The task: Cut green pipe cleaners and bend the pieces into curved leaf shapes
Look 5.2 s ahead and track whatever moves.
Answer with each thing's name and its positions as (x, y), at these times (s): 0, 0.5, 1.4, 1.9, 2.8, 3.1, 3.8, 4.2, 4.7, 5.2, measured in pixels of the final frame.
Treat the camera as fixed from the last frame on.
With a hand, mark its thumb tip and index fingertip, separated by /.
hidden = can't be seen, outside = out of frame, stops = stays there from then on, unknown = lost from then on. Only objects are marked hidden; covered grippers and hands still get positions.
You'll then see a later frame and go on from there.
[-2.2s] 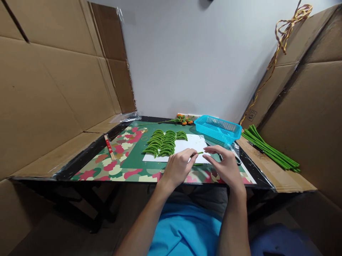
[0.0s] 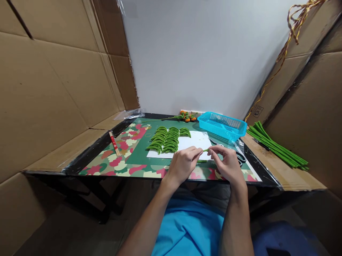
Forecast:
green pipe cleaner: (205, 151) (206, 153) (207, 151) (207, 150) (209, 150) (215, 148) (212, 145) (203, 149) (201, 149) (206, 148)
left hand: (202, 153)/(204, 156) (201, 154)/(206, 156) (204, 154)/(206, 155) (202, 153)/(204, 154) (204, 154)/(205, 155) (204, 154)/(201, 161) (202, 152)/(202, 154) (203, 152)/(201, 155) (202, 150)/(200, 158) (199, 147)/(198, 155)
right hand: (209, 150)/(205, 152) (211, 153)/(208, 157) (214, 147)/(213, 152) (214, 150)/(212, 152) (218, 146)/(217, 152) (231, 140)/(227, 146) (211, 145)/(208, 139) (210, 150)/(199, 144) (208, 149)/(195, 142) (209, 145)/(208, 141)

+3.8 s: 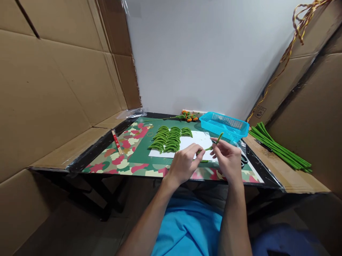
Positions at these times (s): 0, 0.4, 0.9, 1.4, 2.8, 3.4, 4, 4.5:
green pipe cleaner: (214, 145) (205, 149) (203, 149) (208, 148) (205, 152) (201, 152) stops
left hand: (204, 152)/(204, 154) (205, 151)/(202, 155) (204, 150)/(201, 158) (201, 146)/(200, 154) (205, 153)/(206, 161) (205, 150)/(205, 154) (200, 144)/(200, 153) (203, 147)/(203, 153)
right hand: (213, 145)/(210, 139) (212, 150)/(201, 144) (210, 149)/(196, 142) (211, 145)/(210, 141) (200, 158)/(200, 169) (202, 148)/(200, 151) (199, 145)/(199, 155) (201, 145)/(197, 149)

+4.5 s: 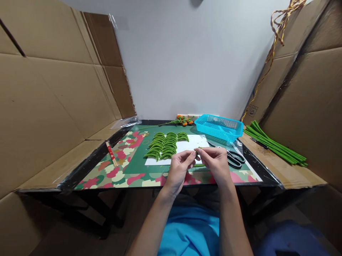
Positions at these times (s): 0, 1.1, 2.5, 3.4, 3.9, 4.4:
left hand: (199, 152)/(200, 158) (200, 155)/(195, 164) (196, 151)/(194, 165) (196, 150)/(192, 161) (197, 150)/(193, 161) (197, 150)/(193, 164)
right hand: (197, 150)/(194, 154) (202, 146)/(199, 149) (201, 144)/(195, 147) (198, 144)/(194, 152) (199, 145)/(195, 153) (201, 144)/(196, 148)

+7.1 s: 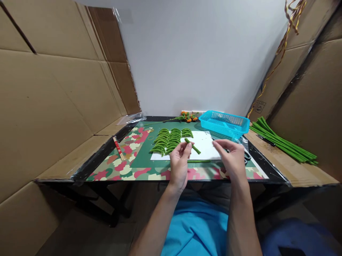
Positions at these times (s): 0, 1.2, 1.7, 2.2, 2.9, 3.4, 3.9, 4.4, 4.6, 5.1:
black and white scissors: (245, 154) (221, 132) (213, 139) (211, 140) (206, 140) (204, 141) (202, 141) (202, 142) (203, 141) (206, 130)
green pipe cleaner: (193, 146) (188, 141) (181, 137) (178, 138) (188, 143) (192, 145) (194, 147) (195, 148) (200, 148) (208, 146)
left hand: (192, 143)/(193, 144) (191, 138)/(192, 142) (181, 133)/(183, 139) (179, 134)/(183, 139) (190, 136)/(191, 141) (193, 138)/(191, 143) (196, 139)/(196, 144) (197, 139)/(195, 145) (202, 140)/(204, 147) (213, 138)/(223, 153)
right hand: (214, 144)/(212, 145) (227, 142)/(234, 132) (212, 145)/(219, 128) (210, 147)/(216, 129) (205, 148)/(211, 129) (202, 150)/(205, 133) (204, 150)/(205, 133) (201, 150)/(202, 137) (200, 151)/(202, 138) (198, 149)/(197, 139)

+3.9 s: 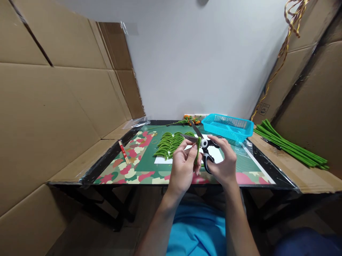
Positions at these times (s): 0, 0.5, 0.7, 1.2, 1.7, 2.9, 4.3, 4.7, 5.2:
black and white scissors: (205, 145) (205, 145) (206, 144) (209, 134) (209, 134) (213, 138) (229, 148) (233, 149) (231, 151)
green pipe cleaner: (198, 151) (198, 152) (204, 152) (211, 151) (212, 151) (213, 156) (204, 153) (199, 151) (202, 154)
left hand: (199, 143)/(199, 148) (200, 143)/(198, 149) (205, 144)/(207, 151) (216, 142)/(226, 157) (215, 141)/(226, 158) (221, 149)/(226, 169) (204, 155)/(203, 164) (201, 154)/(202, 155) (201, 155)/(200, 159)
right hand: (207, 154)/(208, 137) (204, 154)/(205, 141) (204, 155)/(205, 142) (202, 153)/(201, 143) (202, 154)/(200, 144) (205, 153)/(202, 147) (233, 156)/(233, 145) (237, 156)/(234, 146) (240, 158)/(232, 147)

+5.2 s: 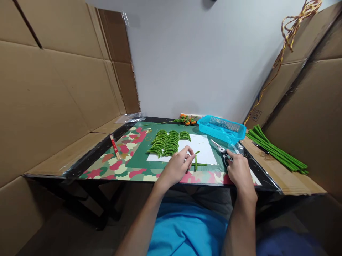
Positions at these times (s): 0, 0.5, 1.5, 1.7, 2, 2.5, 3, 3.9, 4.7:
black and white scissors: (223, 152) (221, 153) (225, 160) stops
left hand: (195, 155)/(194, 159) (194, 155)/(193, 159) (195, 158)/(196, 160) (195, 158)/(196, 161) (196, 159)/(196, 162) (195, 157)/(197, 157) (195, 155)/(195, 159) (193, 154)/(191, 164) (193, 157)/(191, 166)
right hand: (231, 160)/(225, 150) (230, 160)/(224, 150) (197, 153)/(199, 162) (200, 150)/(206, 163) (235, 149)/(238, 149) (218, 146)/(216, 151) (196, 154)/(192, 155) (196, 148)/(194, 148) (196, 153)/(192, 151)

